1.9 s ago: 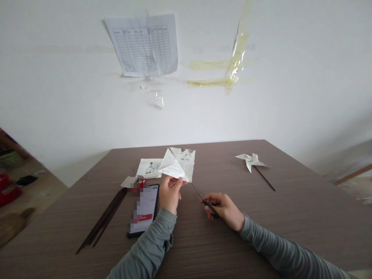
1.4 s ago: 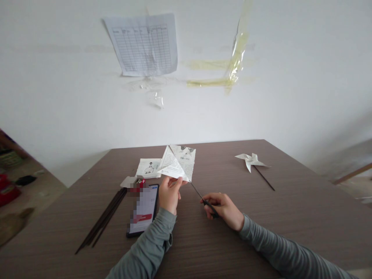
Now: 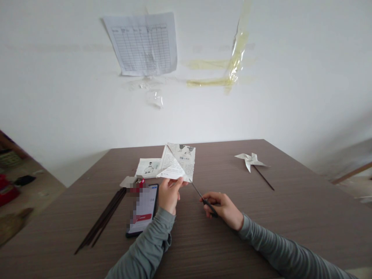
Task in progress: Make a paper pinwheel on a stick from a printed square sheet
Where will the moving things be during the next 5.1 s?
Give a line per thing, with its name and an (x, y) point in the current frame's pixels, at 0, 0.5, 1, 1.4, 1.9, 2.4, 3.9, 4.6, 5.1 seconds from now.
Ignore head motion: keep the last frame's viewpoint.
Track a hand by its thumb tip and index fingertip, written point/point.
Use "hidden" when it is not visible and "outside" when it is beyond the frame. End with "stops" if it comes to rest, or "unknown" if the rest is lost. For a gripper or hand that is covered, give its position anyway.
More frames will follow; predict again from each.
printed square paper sheet: (177, 161) (179, 163) (179, 163) (180, 164) (181, 163) (182, 164) stops
left hand: (186, 176)/(178, 177) (188, 176)/(180, 178) (187, 177)/(180, 178) (188, 177)/(181, 178) (188, 177)/(181, 179) (190, 178)/(183, 179) (191, 180)/(184, 180) stops

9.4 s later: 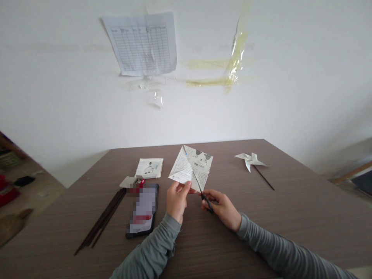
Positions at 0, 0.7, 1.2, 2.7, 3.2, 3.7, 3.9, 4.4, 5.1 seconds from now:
printed square paper sheet: (191, 167) (192, 169) (189, 168) (201, 189) (206, 192) stops
black-handled scissors: (202, 195) (203, 195) (206, 202) (217, 188) (207, 194) (206, 195) (204, 195) (201, 192) (175, 191)
left hand: (192, 181)/(188, 183) (194, 180)/(188, 184) (189, 179)/(185, 180) (196, 199)/(197, 191) (200, 201)/(202, 194) (201, 203)/(204, 198) (202, 204)/(205, 200) (196, 201)/(202, 203) (169, 199)/(174, 204)
right hand: (195, 202)/(196, 200) (196, 204)/(197, 200) (202, 208)/(200, 184) (217, 188)/(214, 189) (210, 195)/(207, 198) (220, 197)/(214, 202) (218, 197)/(212, 201) (209, 200)/(201, 189) (210, 199)/(203, 188)

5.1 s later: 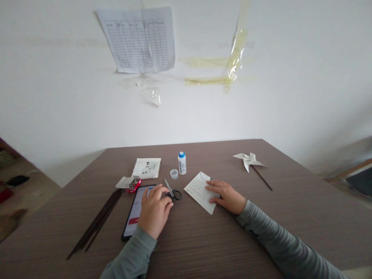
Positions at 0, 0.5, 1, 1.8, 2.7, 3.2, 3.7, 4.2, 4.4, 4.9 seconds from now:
printed square paper sheet: (204, 192) (204, 192) (204, 192) (199, 195) (196, 195) (192, 197) stops
black-handled scissors: (172, 192) (169, 184) (168, 181) stops
glue bottle with blue top: (182, 163) (182, 163) (182, 163) (182, 163) (182, 163) (182, 163) (177, 166) (181, 164) (190, 164) (200, 171)
left hand: (165, 201)/(171, 206) (160, 192)/(167, 195) (159, 188)/(166, 190) (192, 204)/(196, 189) (187, 204)/(186, 189) (184, 207)/(183, 192) (180, 208)/(179, 191) (180, 208)/(179, 191) stops
right hand: (208, 200)/(201, 189) (208, 201)/(202, 190) (209, 201)/(202, 190) (202, 205)/(192, 191) (203, 207)/(200, 185) (203, 182)/(194, 175) (191, 174)/(176, 168) (194, 173)/(180, 167) (203, 172)/(190, 166) (213, 179)/(200, 173)

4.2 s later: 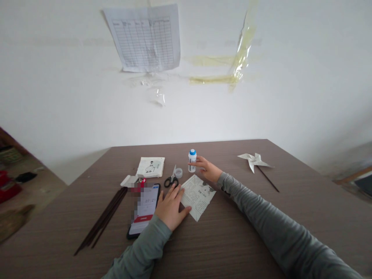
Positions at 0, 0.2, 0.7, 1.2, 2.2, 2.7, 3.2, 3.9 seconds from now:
printed square paper sheet: (197, 197) (197, 197) (197, 197) (197, 197) (210, 197) stops
glue bottle with blue top: (192, 161) (202, 160) (214, 168) (215, 168) (217, 175) (212, 180) stops
left hand: (186, 207)/(185, 190) (186, 207)/(185, 190) (186, 206)/(188, 191) (187, 204)/(189, 194) (198, 210)/(197, 193) (195, 205)/(194, 189) stops
right hand: (199, 172)/(185, 166) (209, 172)/(195, 165) (220, 178)/(206, 172) (223, 174)/(208, 169) (209, 178)/(212, 178) (205, 185)/(210, 185) stops

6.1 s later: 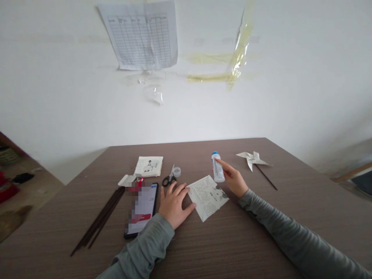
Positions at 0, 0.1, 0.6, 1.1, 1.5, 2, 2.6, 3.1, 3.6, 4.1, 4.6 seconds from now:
glue bottle with blue top: (218, 167) (217, 166) (219, 166) (218, 167) (203, 161) (186, 162) stops
left hand: (193, 203)/(191, 190) (191, 202)/(190, 190) (186, 198)/(187, 188) (183, 201)/(185, 188) (180, 204)/(182, 189) (173, 206)/(178, 189) (174, 204)/(178, 189) (191, 208)/(196, 194) (194, 205)/(197, 193) stops
right hand: (217, 168)/(212, 161) (218, 167)/(213, 162) (218, 170)/(219, 172) (216, 173)/(218, 167) (201, 168)/(202, 162) (182, 168)/(183, 161) (188, 168)/(185, 159) (213, 178)/(209, 175) (208, 204)/(207, 207) (206, 205)/(205, 206) (206, 201)/(203, 205)

